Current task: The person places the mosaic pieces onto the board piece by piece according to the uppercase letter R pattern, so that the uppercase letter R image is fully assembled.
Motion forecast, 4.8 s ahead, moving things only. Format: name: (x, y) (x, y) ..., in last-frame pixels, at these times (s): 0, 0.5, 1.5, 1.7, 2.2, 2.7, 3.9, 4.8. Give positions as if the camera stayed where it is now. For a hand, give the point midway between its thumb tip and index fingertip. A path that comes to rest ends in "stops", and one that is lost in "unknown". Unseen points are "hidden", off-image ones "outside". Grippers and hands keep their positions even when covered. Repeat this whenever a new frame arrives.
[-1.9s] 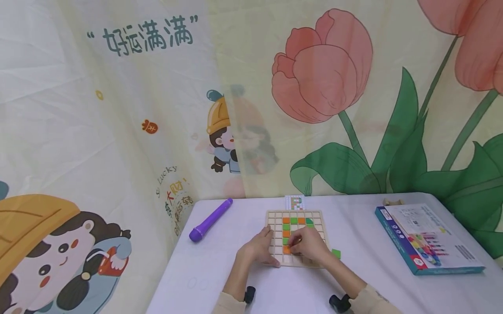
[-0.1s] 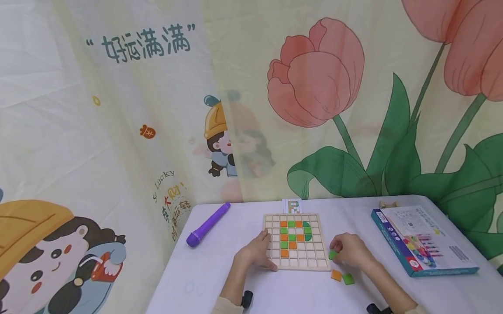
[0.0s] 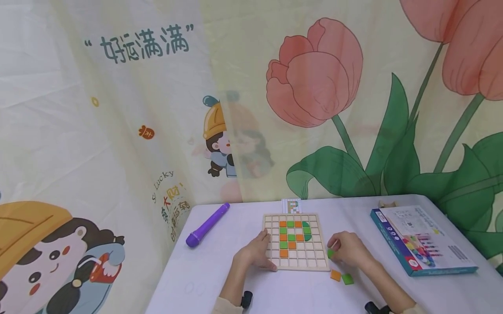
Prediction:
green square mosaic tile: (330, 254) (316, 246) (284, 260) stops
green square mosaic tile: (347, 279) (347, 279) (347, 279) (347, 279) (347, 279) (347, 279) (347, 279) (342, 265)
right hand: (329, 254) (314, 240) (284, 255) (284, 257) (285, 258) (298, 247) (349, 276) (339, 259)

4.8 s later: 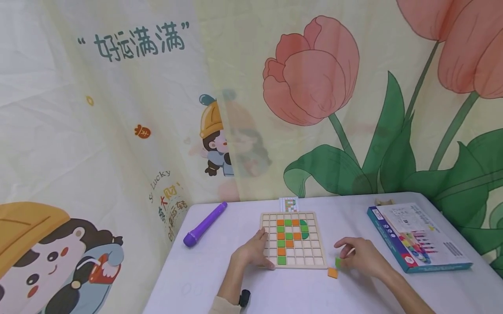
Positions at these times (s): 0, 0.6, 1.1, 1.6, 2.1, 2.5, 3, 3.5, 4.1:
green square mosaic tile: (339, 263) (317, 251) (303, 249) (299, 252) stops
orange square mosaic tile: (332, 273) (332, 273) (332, 273) (332, 273) (332, 273) (332, 273) (332, 270) (332, 267) (319, 250)
right hand: (336, 257) (316, 247) (301, 245) (297, 247) (298, 249) (312, 254) (325, 266) (331, 262) (317, 247)

